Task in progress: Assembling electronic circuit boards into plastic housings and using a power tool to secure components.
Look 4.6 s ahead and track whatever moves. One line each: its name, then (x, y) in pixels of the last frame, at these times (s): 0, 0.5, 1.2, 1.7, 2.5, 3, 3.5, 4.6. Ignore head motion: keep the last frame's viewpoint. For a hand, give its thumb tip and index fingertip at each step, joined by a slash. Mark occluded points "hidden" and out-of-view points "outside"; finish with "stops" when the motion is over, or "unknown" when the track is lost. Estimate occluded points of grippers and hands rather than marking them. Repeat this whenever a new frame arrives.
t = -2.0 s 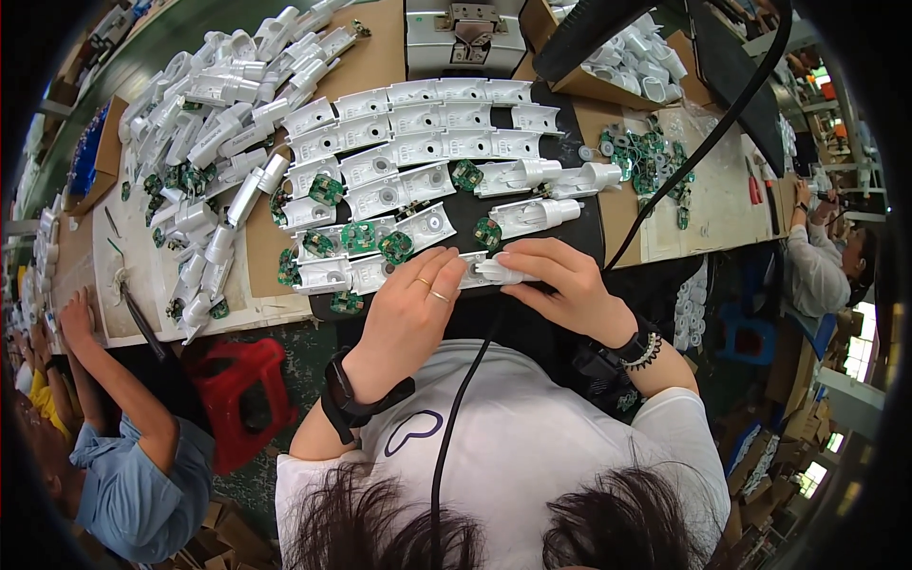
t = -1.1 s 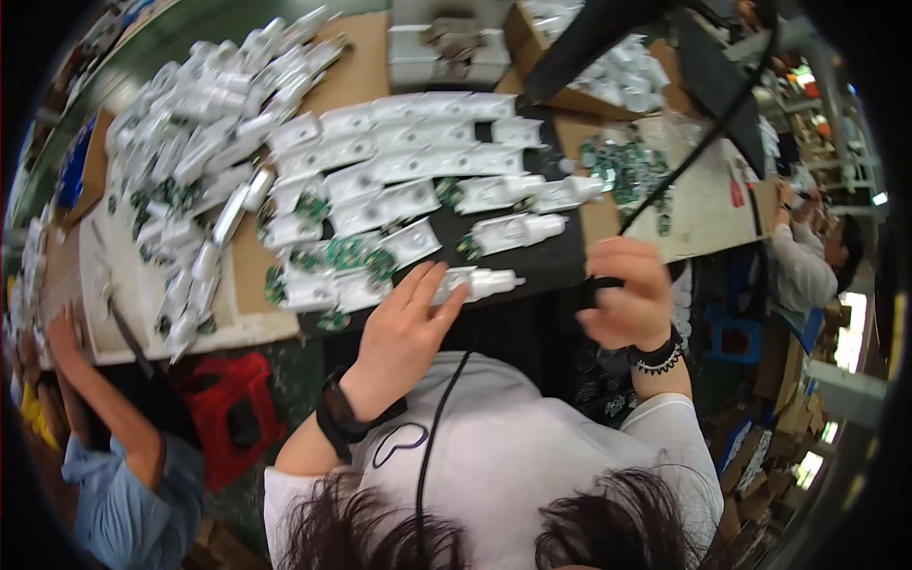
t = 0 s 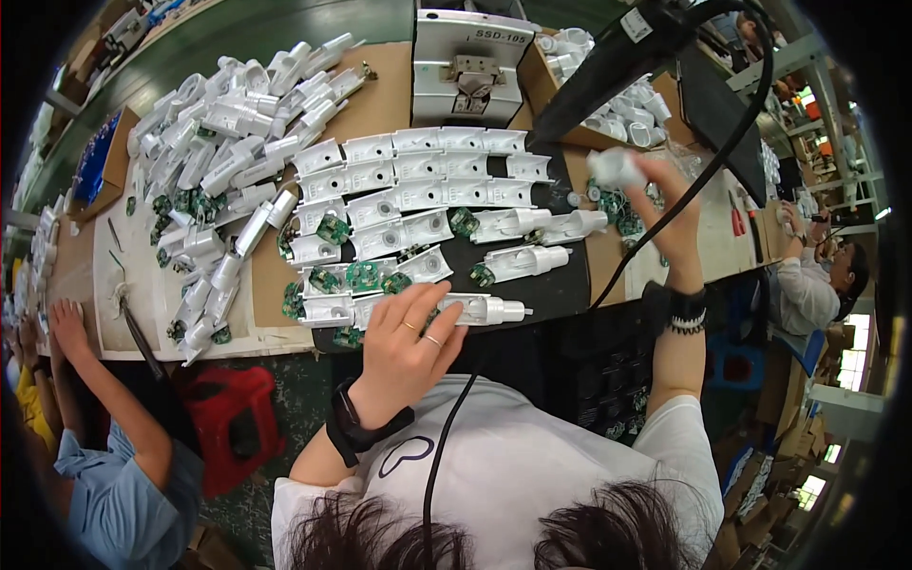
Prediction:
white cylindrical insert with metal shaft: (613, 168) (470, 247) (445, 259) (462, 254) stops
white cylindrical insert with metal shaft: hidden hidden hidden hidden (638, 125) (691, 176) (518, 329) (449, 224)
left hand: (449, 326)/(455, 303) (423, 295)/(412, 261) (424, 288)/(416, 258) (416, 291)/(438, 263) (414, 289)/(428, 271) (427, 295)/(436, 261) (511, 358)/(519, 312) (420, 246)/(419, 219)
right hand: (629, 188)/(632, 156) (491, 254)/(479, 229) (472, 260)/(456, 245) (500, 247)/(487, 236) (627, 130)/(636, 120) (708, 176)/(706, 158) (531, 348)/(514, 327) (473, 234)/(456, 208)

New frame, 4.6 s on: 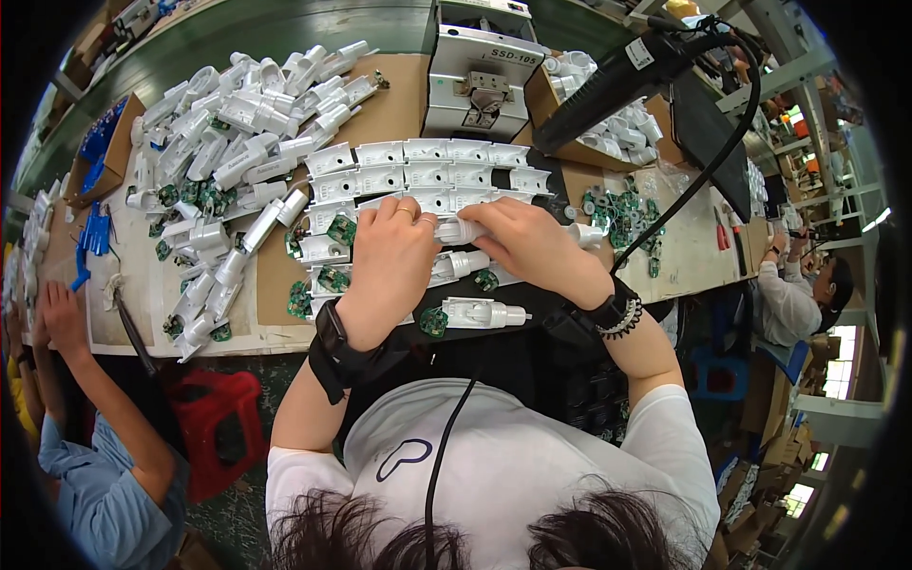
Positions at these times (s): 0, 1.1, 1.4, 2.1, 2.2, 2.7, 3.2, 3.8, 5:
white cylindrical insert with metal shaft: (459, 229) (453, 225) (452, 226) (485, 221) (468, 227) stops
white cylindrical insert with metal shaft: hidden hidden hidden hidden hidden hidden (634, 142) (727, 184) (429, 367)
left hand: (428, 250)/(429, 224) (429, 248)/(427, 229) (430, 251)/(442, 230) (434, 250)/(447, 229) (430, 252)/(441, 229) (366, 272)/(371, 242) (370, 334)/(364, 313) (385, 334)/(382, 330) (425, 389)/(411, 356)
right hand: (480, 241)/(465, 215) (483, 231)/(464, 213) (481, 232)/(464, 212) (494, 238)/(487, 216) (568, 256)/(562, 234) (630, 149)/(622, 128) (635, 145)/(633, 131) (744, 180)/(749, 152) (454, 372)/(424, 344)

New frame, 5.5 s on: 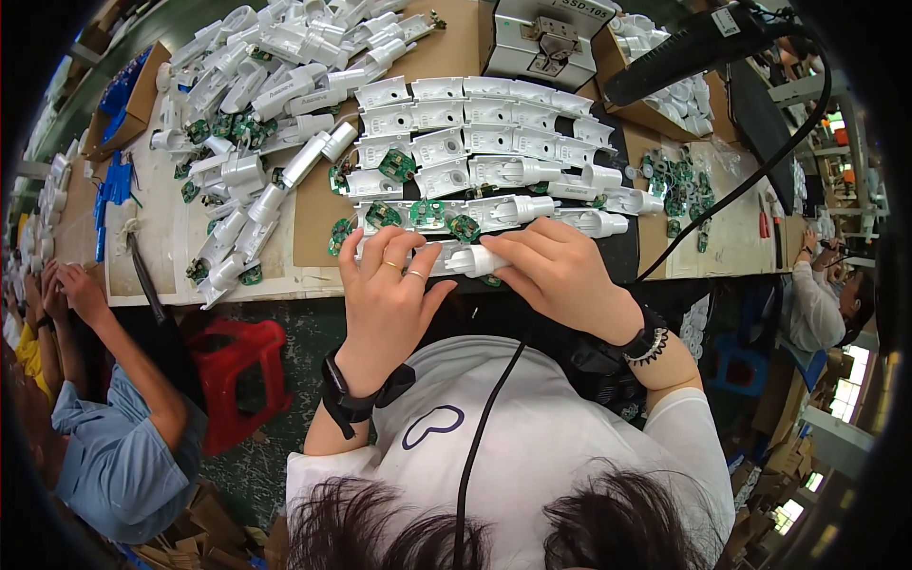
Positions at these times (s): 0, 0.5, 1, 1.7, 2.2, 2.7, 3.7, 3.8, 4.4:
white cylindrical insert with metal shaft: hidden hidden hidden hidden (582, 258) (601, 256) stops
white cylindrical insert with metal shaft: (477, 259) (475, 255) (478, 253) (476, 254) (488, 252) (488, 252) (512, 253) (517, 250) (509, 250)
white housing with green circuit board: (443, 259) (447, 257) (449, 256) (444, 256) (446, 254) (445, 256) (470, 253) (475, 252) (467, 252)
white cylindrical insert with metal shaft: hidden hidden hidden hidden hidden hidden (688, 90) (699, 90) (552, 284)
left hand: (445, 284)/(435, 249) (442, 276)/(436, 247) (444, 276)/(437, 247) (434, 280)/(458, 255) (426, 282)/(458, 256) (424, 284)/(456, 257) (450, 281)/(467, 257) (442, 282)/(458, 258) (383, 279)/(377, 267)
right hand: (504, 274)/(490, 242) (502, 268)/(489, 240) (505, 268)/(491, 239) (507, 269)/(495, 242) (572, 277)/(566, 261) (651, 299)/(660, 291) (663, 87)/(684, 69) (682, 89)/(699, 72) (567, 305)/(557, 256)

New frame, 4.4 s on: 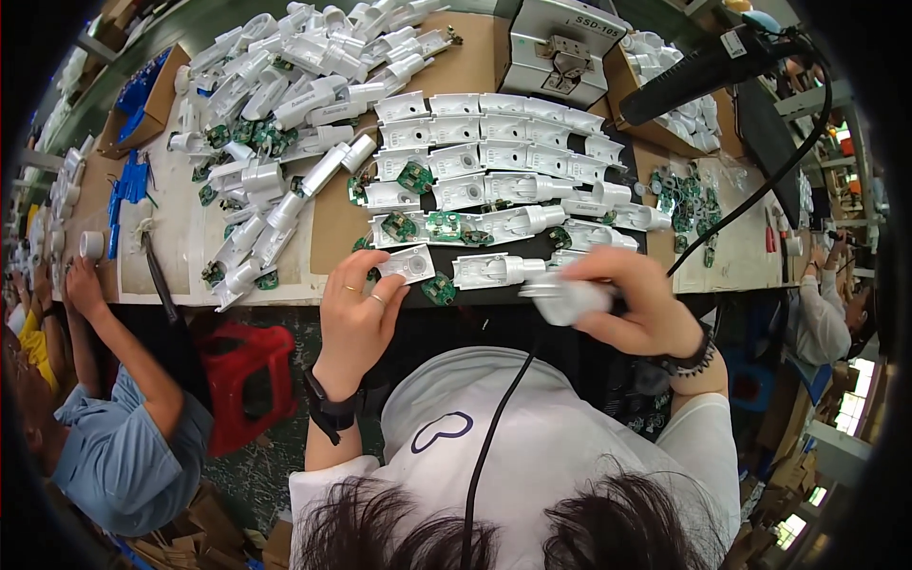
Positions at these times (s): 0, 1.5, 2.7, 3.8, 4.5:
white cylindrical insert with metal shaft: (567, 298) (425, 268) (442, 264) (437, 264) (451, 267)
white cylindrical insert with metal shaft: hidden hidden hidden (759, 124) (508, 196)
left hand: (399, 289)/(394, 277) (393, 293)/(390, 283) (398, 285)/(418, 266) (400, 288)/(405, 269) (448, 241)/(449, 215)
right hand: (581, 318)/(572, 270) (457, 282)/(432, 253) (746, 302)/(749, 277) (773, 139)/(781, 131) (515, 244)/(499, 233)

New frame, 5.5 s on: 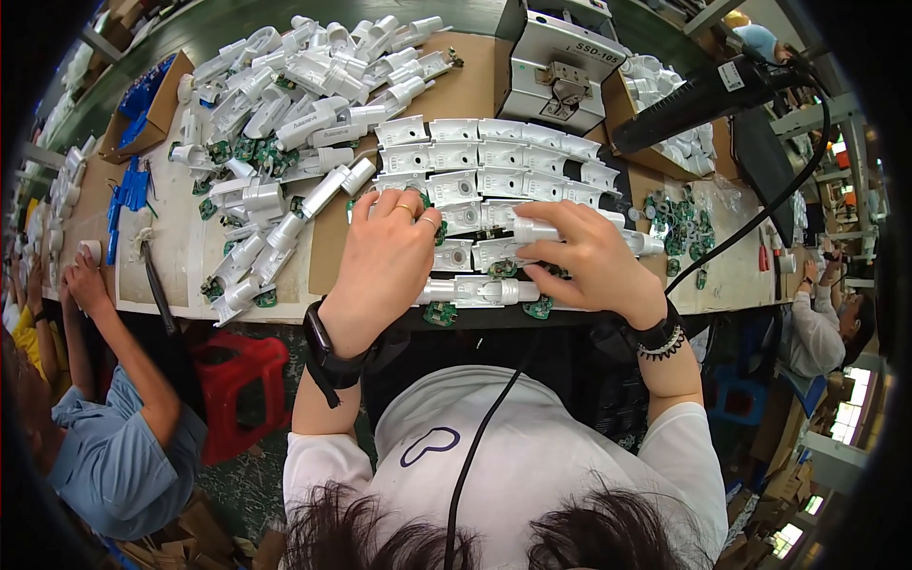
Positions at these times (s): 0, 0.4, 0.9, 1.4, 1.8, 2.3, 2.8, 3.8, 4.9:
black electric screwdriver: (695, 101) (695, 101) (695, 101) (695, 101) (695, 101) (695, 101) (695, 101) (716, 97) (774, 269)
white cylindrical insert with metal shaft: (616, 270) (616, 270) (616, 270) (616, 270) (616, 270) (616, 270) (616, 270) (583, 301) (589, 300)
white cylindrical insert with metal shaft: (530, 228) (496, 231) (490, 252) (475, 252) (471, 251) (463, 252) (485, 249) stops
left hand: (424, 244)/(432, 221) (447, 264)/(451, 233) (445, 271)/(451, 237) (447, 266)/(450, 236) (445, 266)/(449, 237) (441, 266)/(446, 235) (443, 265)/(449, 230) (540, 325)/(559, 309) (550, 341)/(575, 312)
right hand: (543, 264)/(529, 255) (519, 253)/(489, 227) (510, 264)/(486, 235) (495, 266)/(478, 244) (492, 264)/(476, 245) (483, 263)/(467, 249) (509, 268)/(490, 243) (655, 103)/(675, 54) (748, 283)/(766, 181)

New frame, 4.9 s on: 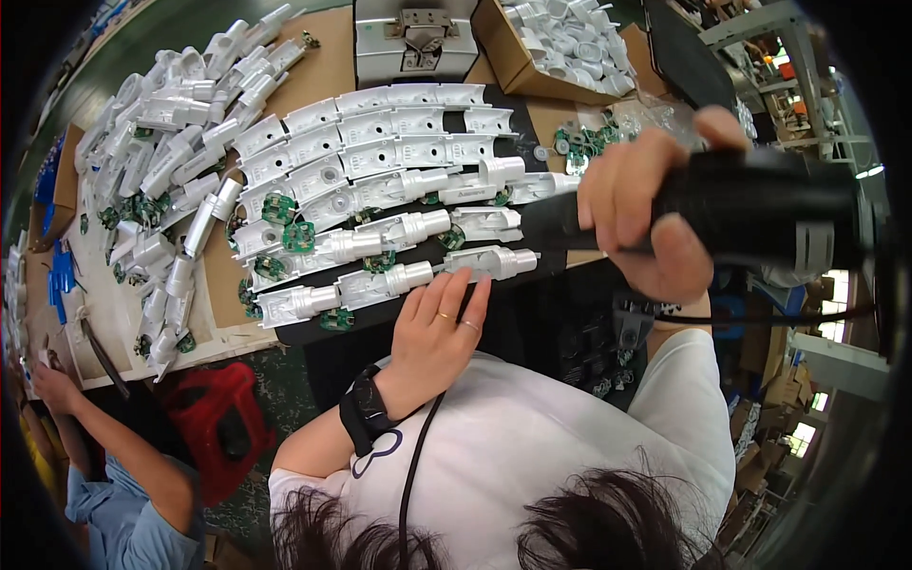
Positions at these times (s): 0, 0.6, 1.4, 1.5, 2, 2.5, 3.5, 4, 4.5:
black electric screwdriver: (727, 211) (657, 253) (614, 254) (610, 256) (610, 259) (721, 198) (700, 153) (699, 136) (694, 137)
white housing with green circuit board: (475, 262) (481, 254) (475, 254) (475, 253) (469, 259) (479, 255) (143, 299) (124, 285) hidden
white cylindrical insert with metal shaft: (514, 261) hidden hidden hidden hidden (513, 244) (146, 251) (120, 279) hidden
left hand: (475, 315)/(492, 281) (479, 305)/(489, 265) (475, 298)/(485, 267) (472, 296)/(485, 266) (466, 299)/(480, 268) (461, 284)/(486, 260) (159, 302)/(142, 313) (140, 260)/(121, 257) (478, 250)/(487, 228)
right hand: (685, 234)/(693, 78) (577, 276)/(602, 163) (529, 266)/(560, 189) (522, 266)/(554, 197) (517, 266)/(544, 209) (686, 191)/(695, 96) (648, 145)/(657, 68) (627, 133)/(638, 55) (614, 144)/(623, 62)

